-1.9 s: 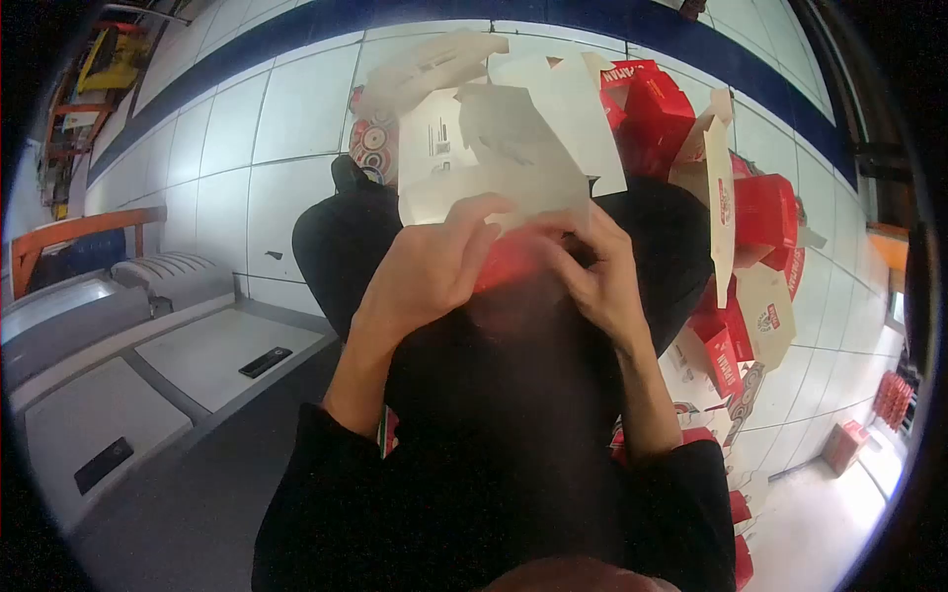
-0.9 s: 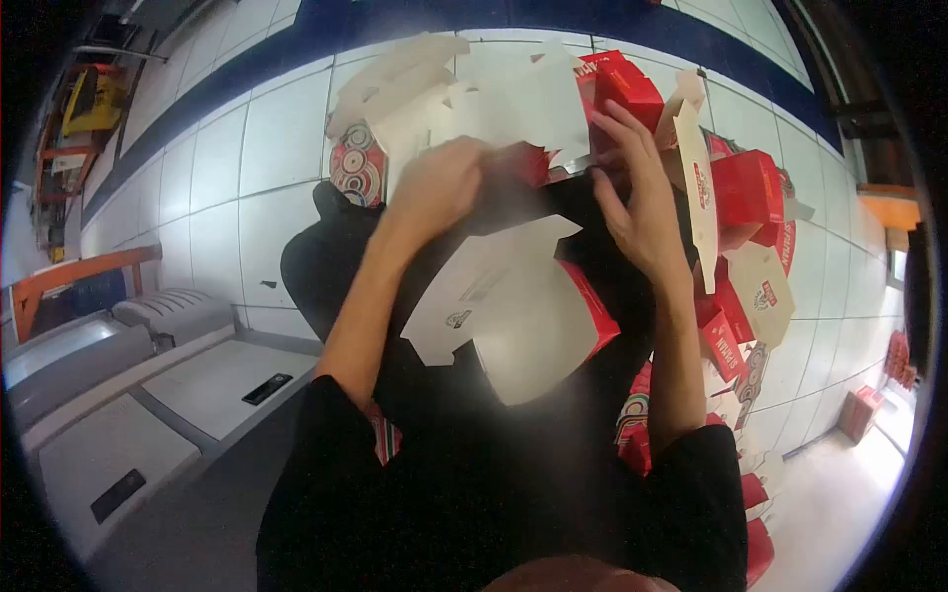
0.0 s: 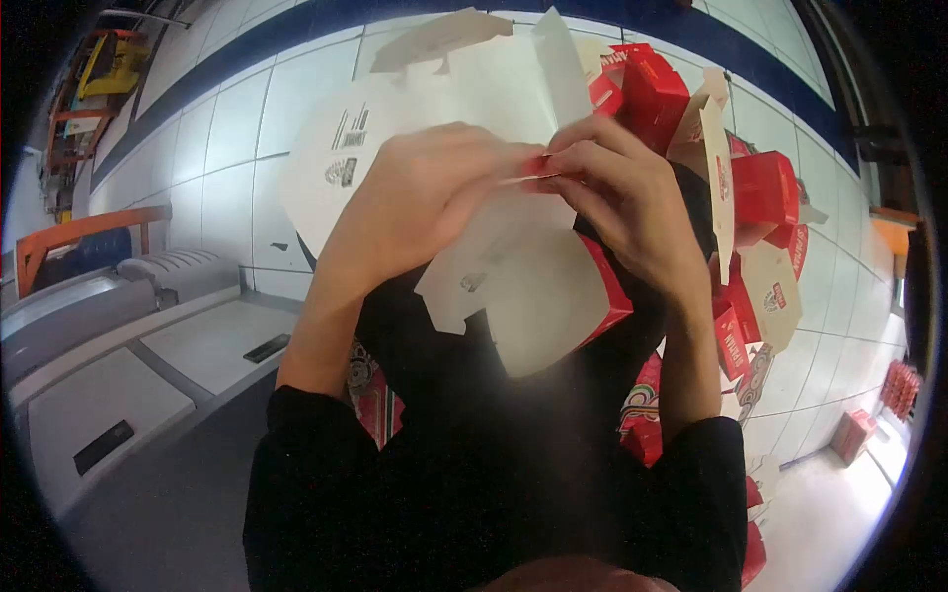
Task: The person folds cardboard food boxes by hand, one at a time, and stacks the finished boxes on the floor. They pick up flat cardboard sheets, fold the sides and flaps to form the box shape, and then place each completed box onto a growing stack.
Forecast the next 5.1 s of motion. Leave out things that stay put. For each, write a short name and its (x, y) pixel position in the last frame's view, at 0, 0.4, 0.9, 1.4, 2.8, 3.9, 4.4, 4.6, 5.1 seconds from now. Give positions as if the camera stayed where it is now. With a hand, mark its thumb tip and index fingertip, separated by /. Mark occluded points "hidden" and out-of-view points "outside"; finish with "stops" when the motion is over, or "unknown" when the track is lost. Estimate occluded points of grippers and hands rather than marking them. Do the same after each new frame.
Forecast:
red and white cardboard food box: (474, 118) (578, 16) (612, 230) (545, 121) (455, 138) (491, 121) (470, 123) (459, 122) (464, 100)
left hand: (484, 166)/(524, 141) (486, 127)/(461, 84) (516, 173)/(453, 132) (559, 175)/(505, 105) (473, 158)/(444, 120) (478, 158)/(487, 126) (452, 140)/(448, 138) (455, 137)/(453, 131) (452, 117)/(450, 103)
right hand: (567, 178)/(557, 162) (537, 155)/(626, 77) (574, 169)/(598, 142) (552, 174)/(584, 107) (543, 176)/(532, 144) (545, 168)/(527, 126) (519, 154)/(502, 121) (503, 166)/(490, 137) (498, 138)/(505, 119)

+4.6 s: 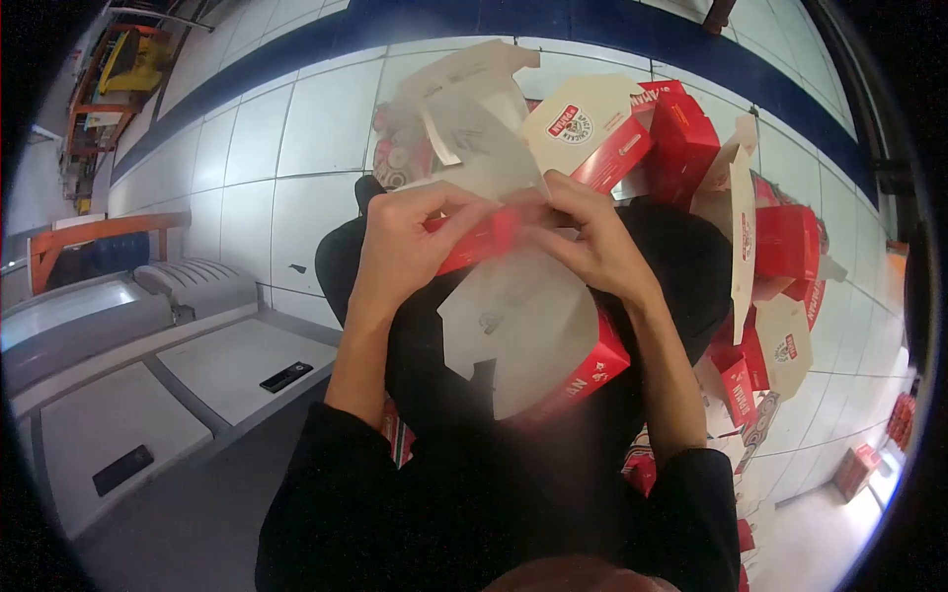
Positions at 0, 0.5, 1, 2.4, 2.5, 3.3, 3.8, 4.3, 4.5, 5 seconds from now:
red and white cardboard food box: (533, 340) (533, 340) (533, 340) (546, 331) (545, 334) (547, 252) (561, 252) (537, 271) (530, 257) (521, 286)
red and white cardboard food box: (481, 200) (490, 174) (489, 174) (334, 224) (326, 235) (443, 293) (447, 283) (471, 293) (467, 275) (442, 313)
left hand: (477, 202)/(475, 194) (475, 174)/(473, 158) (490, 173)/(489, 156) (318, 262)/(237, 198) (314, 271)/(236, 208) (472, 345)/(402, 254) (469, 333)/(398, 234) (486, 350)/(445, 239) (488, 337)/(439, 228) (471, 353)/(421, 235)
right hand: (526, 234)/(513, 201) (522, 196)/(530, 176) (519, 203)/(515, 182) (514, 412)/(502, 385) (519, 412)/(510, 395) (520, 307)/(510, 282) (524, 299)/(519, 284) (512, 309)/(498, 306) (542, 278)/(527, 271) (541, 249)/(529, 241)

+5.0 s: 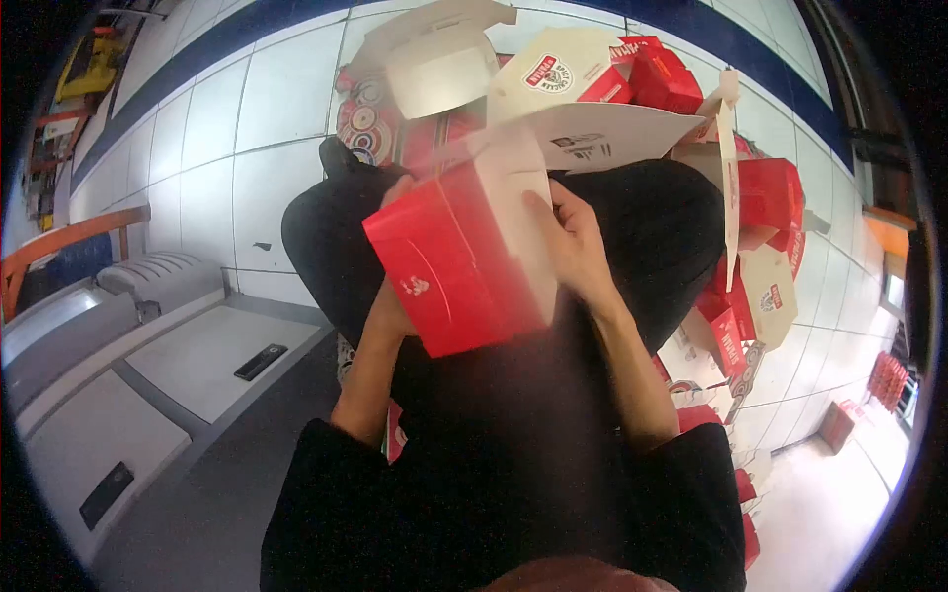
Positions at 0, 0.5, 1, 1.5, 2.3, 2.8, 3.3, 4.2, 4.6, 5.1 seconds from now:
red and white cardboard food box: (507, 237) (489, 247) (509, 256) (305, 240) (422, 208) (421, 227) (416, 267) (352, 249) (326, 259) (326, 307)
red and white cardboard food box: (430, 266) (409, 275) (429, 271) (252, 319) (354, 248) (362, 267) (365, 289) (324, 272) (309, 282) (309, 325)
red and white cardboard food box: (438, 68) (438, 68) (438, 68) (445, 63) (529, 121) (473, 191) (486, 237) (411, 199) (374, 201) (320, 233)
left hand: (465, 308)/(400, 184) (465, 244)/(417, 157) (432, 284)/(408, 218) (314, 307)/(201, 271) (434, 265)/(276, 197) (450, 277)/(303, 209) (388, 252)/(296, 222) (399, 289)/(281, 211) (371, 279)/(259, 220) (310, 312)/(226, 251)
right hand: (529, 194)/(514, 188) (537, 197)/(516, 183) (525, 198)/(504, 177) (412, 112)/(420, 114) (524, 186)/(515, 171) (476, 238)/(469, 232) (522, 137)/(508, 127) (528, 133)/(535, 116) (535, 109)/(536, 76) (582, 34)/(604, 8)

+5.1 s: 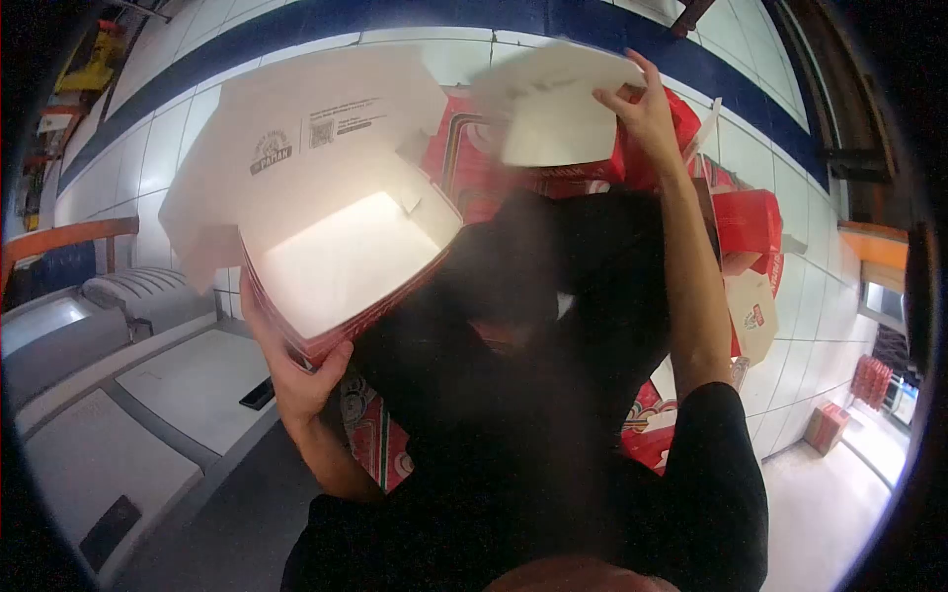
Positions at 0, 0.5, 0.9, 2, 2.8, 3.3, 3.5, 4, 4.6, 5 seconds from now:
red and white cardboard food box: (348, 334) (381, 297) (364, 280) hidden hidden (424, 295) (424, 291) (466, 278) hidden hidden
red and white cardboard food box: (338, 352) (378, 316) (353, 299) (416, 290) (415, 300) (409, 303) (409, 299) (451, 289) (461, 291) (359, 269)
red and white cardboard food box: (348, 259) (342, 249) (401, 225) hidden hidden (441, 289) (439, 286) (482, 267) hidden hidden
red and white cardboard food box: (560, 118) (599, 139) (606, 126) (528, 221) (507, 243) (492, 269) (489, 263) (518, 245) (518, 245) (424, 192)
left hand: (341, 340)/(247, 271) (361, 328)/(278, 272) (415, 303)/(310, 229) (456, 311)/(391, 223) (458, 331)/(400, 231) (449, 333)/(397, 232) (447, 334)/(397, 230) (492, 316)/(444, 212) (495, 319)/(453, 220) (434, 265)/(326, 215)
right hand: (599, 82)/(618, 57) (536, 156)/(550, 156) (593, 140)/(589, 107) (494, 272)/(488, 237) (581, 212)/(579, 194) (553, 206)/(544, 194) (548, 208)/(546, 196) (534, 258)/(527, 250) (527, 257)/(522, 251) (584, 103)/(580, 109)

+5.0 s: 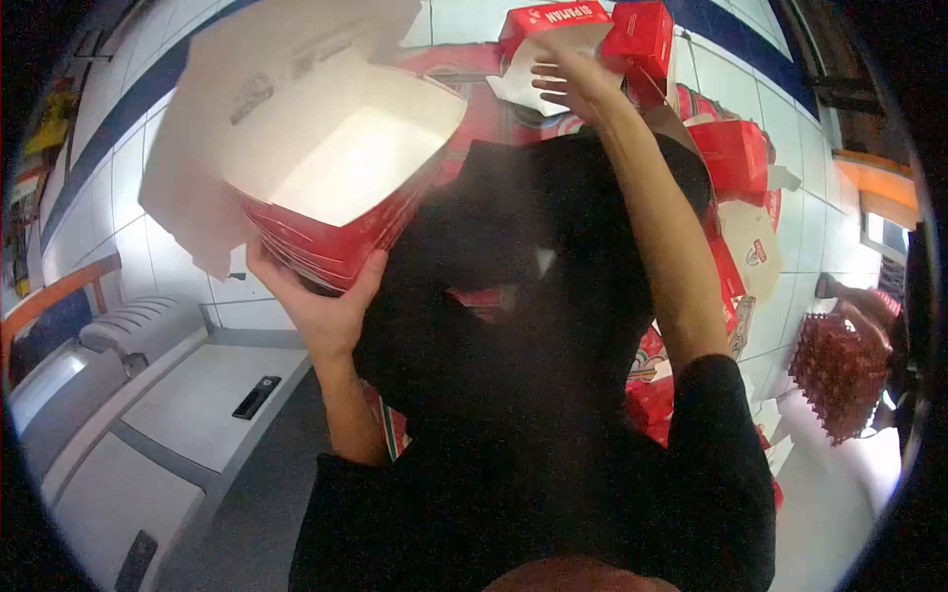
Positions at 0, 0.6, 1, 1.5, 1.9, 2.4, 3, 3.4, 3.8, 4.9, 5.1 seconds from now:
red and white cardboard food box: hidden (311, 232) (357, 241) (373, 243) (390, 248) (385, 254) (380, 260) (393, 260) (408, 239) (384, 238) (390, 248)
red and white cardboard food box: (304, 266) (303, 256) (342, 264) (357, 264) (372, 270) (374, 276) (362, 276) (373, 274) (393, 256) (372, 250) (372, 263)
red and white cardboard food box: hidden (321, 215) (369, 218) (391, 222) (413, 231) (406, 238) (399, 247) (414, 248) (428, 219) (404, 221) (410, 232)
red and white cardboard food box: (355, 170) (360, 169) (389, 188) (416, 199) (438, 212) (429, 223) (419, 233) (435, 237) (450, 199) (428, 202) (432, 214)
red and white cardboard food box: (551, 41) outside (467, 114) (466, 140) (467, 191) (492, 218) (481, 202) (496, 212) (481, 167) (460, 175) (465, 184)
left hand: (380, 247)/(263, 218) (383, 250)/(276, 199) (416, 269)/(302, 202) (423, 275)/(316, 197) (431, 280)/(334, 198) (433, 287)/(343, 200) (434, 305)/(340, 211) (431, 305)/(342, 202) (460, 270)/(361, 173) (457, 244)/(357, 180) (469, 271)/(354, 174)
right hand: (533, 41)/(533, 49) (579, 37)/(570, 15) (510, 206)/(485, 169) (466, 207)/(461, 186) (461, 209)/(456, 184) (498, 207)/(475, 170) (532, 130)/(526, 128) (522, 132)/(515, 123) (493, 148)/(475, 134) (460, 197)/(443, 189) (471, 187)/(452, 177)

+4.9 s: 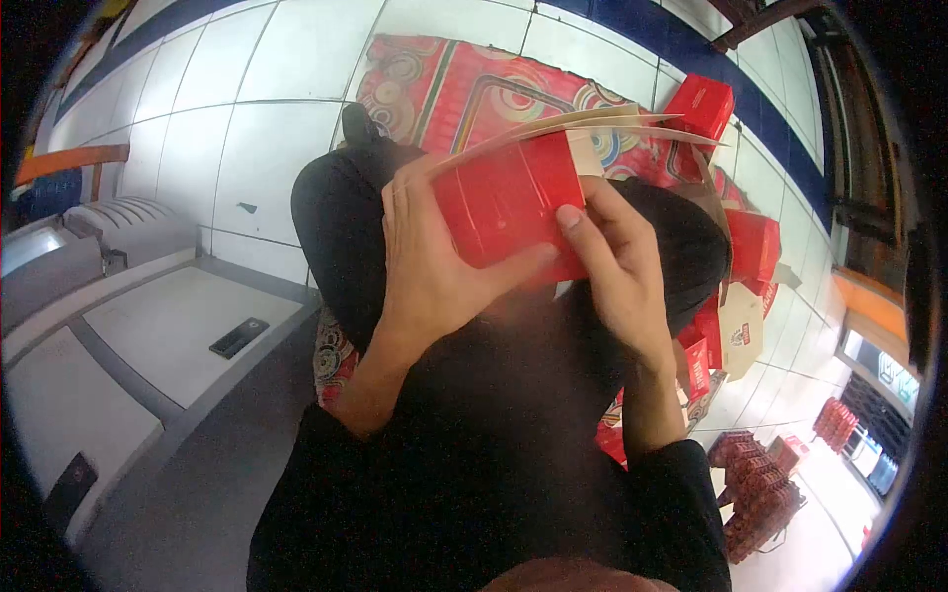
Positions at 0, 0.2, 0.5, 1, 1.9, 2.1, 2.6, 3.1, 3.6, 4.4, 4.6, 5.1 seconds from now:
red and white cardboard food box: (467, 215) (476, 226) (445, 202) (440, 196) hidden hidden (399, 206) (448, 239) (443, 243) (433, 258) (428, 255) (425, 250)
red and white cardboard food box: (450, 222) (454, 234) (423, 212) (420, 205) (336, 255) (306, 261) (379, 221) (427, 253) (421, 256) (412, 268) (406, 265) (405, 259)
red and white cardboard food box: (492, 206) (501, 218) (466, 195) (458, 186) hidden hidden (419, 191) (471, 228) (468, 233) (458, 248) (453, 250) (447, 242)
red and white cardboard food box: (521, 197) (527, 209) (488, 186) (475, 176) hidden hidden (441, 176) (498, 219) (494, 224) (484, 242) (479, 246) (470, 236)
red and white cardboard food box: (560, 185) (564, 194) (543, 172) (528, 150) (347, 139) (354, 139) (493, 148) (541, 206) (537, 211) (516, 238) (509, 244) (498, 229)
red and white cardboard food box: (699, 110) (699, 110) (699, 110) (700, 96) (501, 117) (506, 100) (702, 155) (649, 179) (650, 190) (585, 238) (569, 246) (557, 213)
left hand: (529, 244)/(465, 150) (537, 272)/(471, 144) (495, 263)/(418, 147) (490, 248)/(413, 138) (358, 243)/(243, 196) (368, 242)/(249, 198) (461, 242)/(357, 140) (488, 278)/(433, 172) (484, 282)/(426, 175) (478, 289)/(419, 179) (473, 295)/(405, 182) (475, 292)/(405, 174)
right hand: (569, 204)/(547, 191) (579, 199)/(557, 184) (682, 102)/(669, 92) (688, 111)/(680, 89) (505, 168)/(502, 127) (464, 160)/(468, 144) (751, 179)/(753, 130) (628, 183)/(645, 149) (626, 188)/(645, 162) (641, 179)/(636, 155) (614, 166)/(612, 152) (603, 160)/(591, 148)

